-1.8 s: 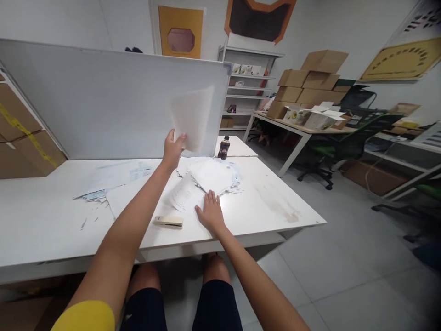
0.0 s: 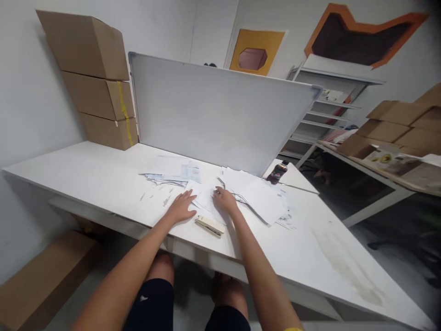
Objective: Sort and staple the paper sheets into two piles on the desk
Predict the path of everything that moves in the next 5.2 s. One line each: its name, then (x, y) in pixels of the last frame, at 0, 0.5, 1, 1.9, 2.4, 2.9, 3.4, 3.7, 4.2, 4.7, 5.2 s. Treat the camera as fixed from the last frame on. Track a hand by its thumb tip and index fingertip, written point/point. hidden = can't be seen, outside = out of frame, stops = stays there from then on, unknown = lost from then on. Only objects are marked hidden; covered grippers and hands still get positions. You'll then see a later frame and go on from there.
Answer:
printed white paper sheets: (205, 200) (204, 201) (203, 198) (202, 188) (257, 209) (237, 253) (239, 247) (238, 247) (246, 241) (260, 200) (251, 194)
left hand: (195, 211)/(198, 196) (196, 212)/(198, 197) (193, 198)/(182, 183) (182, 192)/(180, 185) (185, 189)/(184, 198) (186, 188)/(187, 197) (228, 240)/(229, 224) (220, 240)/(228, 229) (217, 239)/(226, 220) (222, 240)/(220, 210) (222, 242)/(219, 216)
right hand: (215, 195)/(216, 188) (212, 192)/(213, 194) (216, 190)/(211, 187) (222, 192)/(222, 187) (265, 224)/(268, 221) (265, 241)/(256, 234) (262, 237)/(255, 223) (261, 237)/(255, 224) (275, 239)/(272, 225) (274, 210)/(283, 204) (253, 215)/(255, 209)

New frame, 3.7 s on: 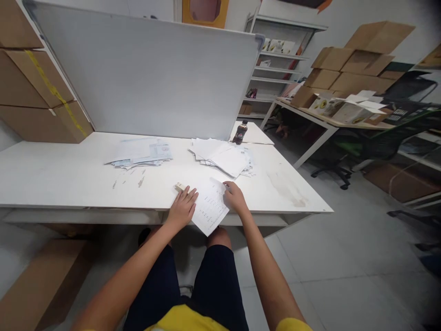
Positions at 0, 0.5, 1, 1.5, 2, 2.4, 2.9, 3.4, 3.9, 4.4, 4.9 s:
cream stapler: (182, 190) (185, 202) (186, 201) (187, 201) (184, 199) (186, 193) stops
printed white paper sheets: (209, 206) (214, 200) (222, 165) (214, 162) (216, 158) stops
blank white paper sheets: hidden hidden hidden hidden (136, 155) (136, 155) (133, 157) (135, 157) (135, 157) (138, 142) (152, 200)
left hand: (194, 205)/(199, 195) (191, 206)/(195, 188) (196, 205)/(190, 182) (196, 207)/(191, 187) (192, 202)/(188, 184) (147, 164)/(140, 155) (148, 167)/(150, 163) (141, 168)/(145, 161) (141, 169)/(145, 161) (134, 160)/(134, 159) (152, 211)/(146, 205)
right hand: (227, 194)/(221, 185) (236, 191)/(234, 182) (234, 170)/(241, 164) (220, 179)/(221, 174) (223, 178)/(228, 173) (221, 177)/(228, 172) unknown

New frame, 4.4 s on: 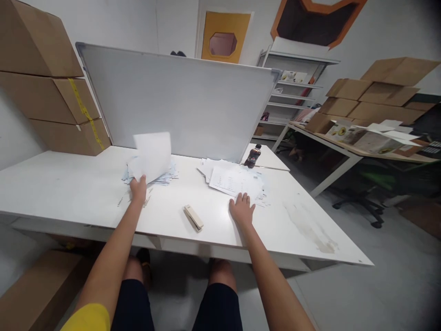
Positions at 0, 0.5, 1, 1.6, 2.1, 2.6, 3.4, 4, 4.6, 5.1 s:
blank white paper sheets: (152, 157) (158, 223) (159, 234) (168, 248) (168, 258) (176, 259) (193, 232) (198, 218) (199, 210) (200, 216)
left hand: (145, 176)/(145, 174) (156, 238)/(150, 229) (153, 256)/(157, 247) (170, 269)/(166, 255) (174, 282)/(170, 263) (150, 274)/(148, 257) unknown
right hand: (234, 201)/(242, 195) (255, 206)/(247, 200) (191, 288)/(190, 273) (191, 282)/(192, 269) (189, 292)/(192, 272) (211, 282)/(208, 276) (213, 234)/(210, 225) (222, 226)/(221, 222) (224, 227)/(224, 219) (225, 228)/(223, 224)

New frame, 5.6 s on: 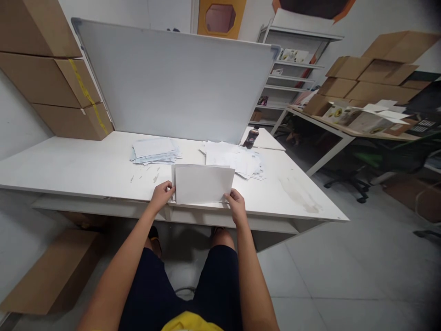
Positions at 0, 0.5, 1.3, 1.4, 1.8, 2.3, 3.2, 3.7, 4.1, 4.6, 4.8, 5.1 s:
blank white paper sheets: (203, 185) (201, 182) (250, 204) (249, 209) (233, 205) (230, 214) (279, 143) (231, 157) (230, 151) (234, 151) stops
left hand: (174, 188)/(170, 192) (179, 189)/(179, 185) (197, 184)/(202, 176) (198, 183)/(202, 178) (198, 188)/(199, 184) (202, 192)/(211, 188) (209, 191)/(207, 183) (207, 192)/(206, 189) stops
right hand: (225, 194)/(224, 192) (221, 196)/(223, 194) (230, 224)/(230, 222) (231, 220)/(231, 218) (217, 209)/(218, 207) (216, 226)/(221, 220) (252, 167)/(255, 162) (205, 157)/(213, 153) (216, 165)/(217, 168) (222, 166)/(225, 162) (225, 167)/(225, 168) (226, 172)/(227, 171)

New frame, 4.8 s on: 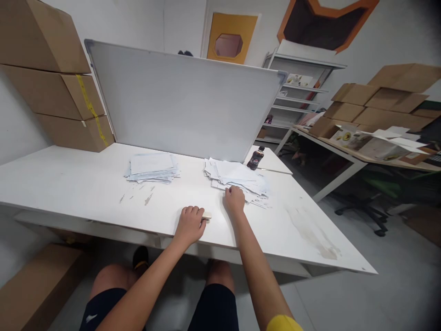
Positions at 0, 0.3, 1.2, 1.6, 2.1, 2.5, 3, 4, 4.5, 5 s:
faintly printed white paper sheets: hidden hidden hidden hidden (153, 164) (153, 164) (157, 167) (164, 170) (142, 207) (152, 232)
left hand: (204, 220)/(204, 215) (203, 220)/(204, 215) (204, 220)/(205, 209) (203, 223)/(203, 211) (204, 223)/(203, 212) (154, 180)/(147, 170) (149, 180)/(151, 181) (149, 180)/(152, 179) (124, 220)/(122, 229) (146, 254)/(144, 274)
right hand: (227, 191)/(228, 191) (229, 197)/(229, 195) (227, 194)/(227, 192) (237, 193)/(234, 193) (232, 199)/(232, 195) (225, 209)/(230, 200) stops

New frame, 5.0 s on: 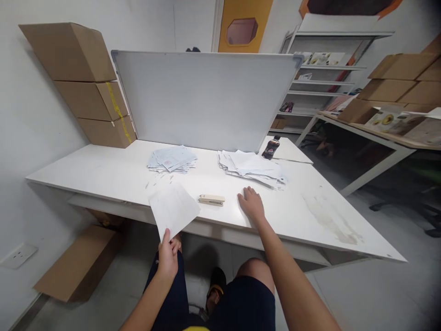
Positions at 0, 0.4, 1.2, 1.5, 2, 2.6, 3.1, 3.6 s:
faintly printed white paper sheets: (174, 210) (178, 219) (213, 239) (240, 230) (249, 215) (248, 225) (249, 225) (261, 213)
left hand: (170, 226)/(169, 242) (174, 235)/(176, 237) (211, 258)/(209, 251) (227, 246)/(224, 237) (215, 203)/(217, 196) (216, 198)/(219, 193) (217, 199)/(221, 197) (217, 202)/(221, 197)
right hand: (240, 195)/(244, 189) (242, 195)/(245, 189) (252, 213)/(241, 218) (277, 244)/(247, 229) (274, 229)/(271, 214) (278, 234)/(269, 220) (278, 232)/(273, 218) (292, 222)/(296, 211)

